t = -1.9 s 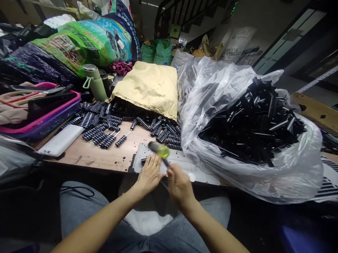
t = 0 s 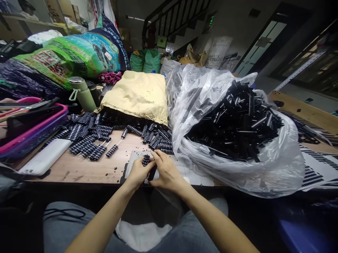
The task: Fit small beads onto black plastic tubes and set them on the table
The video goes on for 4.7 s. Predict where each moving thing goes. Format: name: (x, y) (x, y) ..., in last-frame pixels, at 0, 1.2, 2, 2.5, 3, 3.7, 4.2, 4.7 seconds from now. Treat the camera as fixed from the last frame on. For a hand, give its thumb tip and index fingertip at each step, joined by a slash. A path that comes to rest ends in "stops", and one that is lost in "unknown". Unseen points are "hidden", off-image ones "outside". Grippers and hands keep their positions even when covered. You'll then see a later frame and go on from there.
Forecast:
small mallet with yellow-green tip: (172, 178) (172, 178) (153, 179) (170, 170) (171, 174) stops
black bead stack on pins: (146, 161) (142, 170) (143, 171) (155, 220) hidden hidden hidden hidden
black plastic tube: (152, 172) (143, 169) (143, 169) (155, 223) hidden hidden hidden hidden
black bead stack on pins: hidden hidden hidden hidden (158, 145) (150, 163) (141, 168) (144, 178)
black plastic tube: hidden hidden hidden hidden hidden hidden (155, 170) (148, 176)
left hand: (155, 160)/(152, 161) (141, 170)/(144, 160) (153, 178)/(155, 166) (157, 150)/(157, 150) (157, 139)/(157, 136) (152, 163)/(153, 164) (143, 158)/(149, 155) (147, 159)/(151, 158)
right hand: (152, 183)/(153, 151) (142, 178)/(144, 156) (156, 175)/(156, 181) (168, 168)/(172, 174) (214, 141)/(212, 147) (160, 156)/(154, 161) (148, 186)/(161, 150) (146, 192)/(147, 157)

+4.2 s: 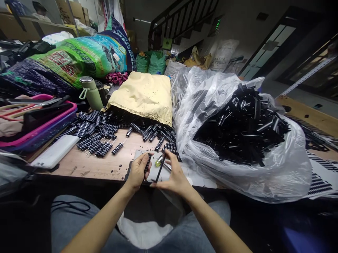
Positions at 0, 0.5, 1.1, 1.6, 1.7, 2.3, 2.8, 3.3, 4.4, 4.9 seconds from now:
small mallet with yellow-green tip: (172, 170) (172, 170) (172, 170) (175, 175) (176, 173) (169, 171) (175, 171) (180, 182) stops
clear plastic bag of black tubes: (241, 131) (241, 131) (241, 131) (241, 131) (241, 131) (241, 131) (241, 131) (242, 132) (238, 125) (238, 124)
black bead stack on pins: (146, 167) (149, 177) (149, 173) (144, 168) (145, 168) (148, 168) hidden hidden hidden hidden
black plastic tube: (160, 169) (152, 175) (151, 172) (146, 165) (147, 166) (148, 166) hidden hidden hidden hidden
left hand: (149, 156)/(153, 154) (152, 158)/(156, 157) (152, 157)/(153, 155) (141, 173)/(148, 164) (142, 172)/(149, 165) (157, 179)/(157, 165) (162, 193)/(171, 184) (203, 162)/(213, 153) (197, 150)/(199, 151) (187, 141)/(185, 142)
right hand: (153, 184)/(165, 149) (151, 190)/(153, 156) (149, 188)/(151, 155) (163, 175)/(165, 167) (175, 174)/(177, 176) (165, 174)/(164, 182) (171, 170)/(174, 175) (226, 174)/(232, 165) (221, 165)/(224, 153) (211, 157)/(206, 156)

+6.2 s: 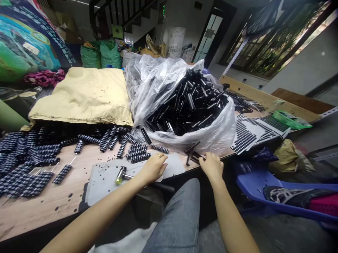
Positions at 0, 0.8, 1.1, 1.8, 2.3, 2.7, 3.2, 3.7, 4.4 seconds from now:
black bead stack on pins: hidden hidden (133, 162) (139, 161) (97, 180) (89, 193) (100, 199) (104, 196) (112, 183)
black plastic tube: (198, 156) (157, 152) (124, 174) (133, 206) (135, 181) (128, 184) (110, 192) (113, 190) (118, 178)
left hand: (166, 164)/(169, 159) (133, 185)/(137, 180) (124, 179)/(125, 184) (137, 160)/(137, 160) (103, 179)/(103, 175) (97, 173)/(107, 169) (108, 176)/(113, 169) (112, 176)/(117, 171) (117, 187)/(123, 175)
right hand: (201, 155)/(201, 154) (156, 153)/(156, 156) (124, 190)/(127, 181) (127, 242)/(127, 189) (131, 201)/(131, 167) (126, 206)/(127, 165) (110, 216)/(108, 171) (112, 211)/(112, 170) (137, 173)/(137, 162)

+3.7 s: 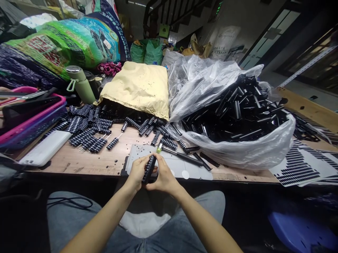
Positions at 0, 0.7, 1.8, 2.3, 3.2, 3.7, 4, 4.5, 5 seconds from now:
small mallet with yellow-green tip: (180, 155) (180, 155) (159, 175) (177, 166) (162, 156) stops
black bead stack on pins: (148, 171) (152, 163) (147, 161) hidden hidden hidden hidden hidden hidden
black plastic tube: (151, 169) (154, 161) (147, 159) hidden hidden hidden hidden hidden hidden
black bead stack on pins: hidden hidden hidden hidden (138, 157) (141, 155) (144, 155) (136, 151) (133, 152)
left hand: (152, 157)/(154, 155) (151, 168)/(157, 160) (152, 168)/(157, 158) (148, 136)/(148, 137) (136, 149)/(137, 151) (147, 152)/(149, 147) (148, 155)/(150, 149) (141, 149)/(142, 147) (139, 150)/(140, 147)
right hand: (148, 185)/(153, 153) (168, 163)/(170, 153) (157, 177)/(159, 181) (175, 165)/(178, 165) (155, 131)/(153, 134) (150, 145)/(149, 142) (151, 151)/(148, 147) (150, 129)/(151, 128) (154, 135)/(154, 133)

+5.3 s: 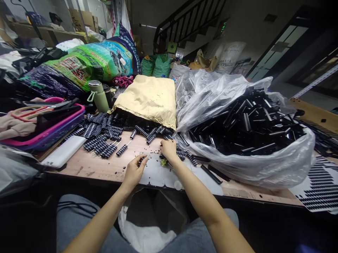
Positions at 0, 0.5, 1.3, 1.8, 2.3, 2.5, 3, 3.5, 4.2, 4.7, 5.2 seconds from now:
small mallet with yellow-green tip: (168, 166) (168, 166) (168, 166) (168, 166) (168, 166) (168, 166) (168, 166) (168, 166) (167, 183) (182, 176) (194, 171)
black bead stack on pins: (140, 161) (148, 162) (155, 163) (155, 161) (151, 162) (152, 166) (155, 177) (159, 172) (154, 172) hidden hidden
left hand: (147, 159)/(148, 156) (152, 162)/(154, 154) (157, 164)/(158, 156) (161, 160)/(159, 156) (162, 163)/(157, 165) (159, 161)/(159, 158) (159, 161)/(162, 162) (158, 176)/(164, 167) (163, 184)/(164, 169) (157, 155)/(156, 151) (138, 161)/(140, 157)
right hand: (161, 147)/(159, 145) (155, 155)/(152, 156) (169, 152)/(165, 149) (184, 146)/(186, 143) (155, 188)/(158, 161) (157, 190)/(160, 155) (153, 195)/(161, 159) (166, 179)/(170, 165) (169, 186)/(169, 192) (181, 177)/(185, 183) (208, 174)/(206, 173)

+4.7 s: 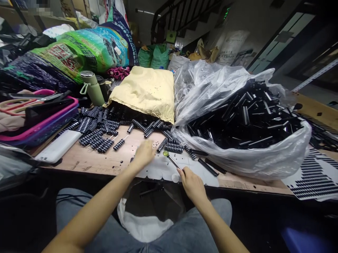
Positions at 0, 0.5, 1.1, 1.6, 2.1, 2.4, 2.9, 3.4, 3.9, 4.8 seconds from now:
small mallet with yellow-green tip: (180, 170) (191, 165) (191, 165) (191, 165) (191, 165) (191, 165) (191, 165) (191, 165) (191, 165) (178, 180)
black bead stack on pins: hidden (149, 149) (149, 146) (149, 146) (149, 146) (149, 146) (160, 137) (168, 159) (166, 170) (158, 160)
black plastic tube: (208, 167) (205, 165) hidden hidden (171, 176) (176, 174) (176, 174) (158, 169) (158, 171) (157, 163)
left hand: (154, 150)/(154, 146) (135, 156)/(137, 151) (162, 172)/(164, 161) unknown
right hand: (178, 171)/(181, 177) (204, 167)/(202, 166) unknown

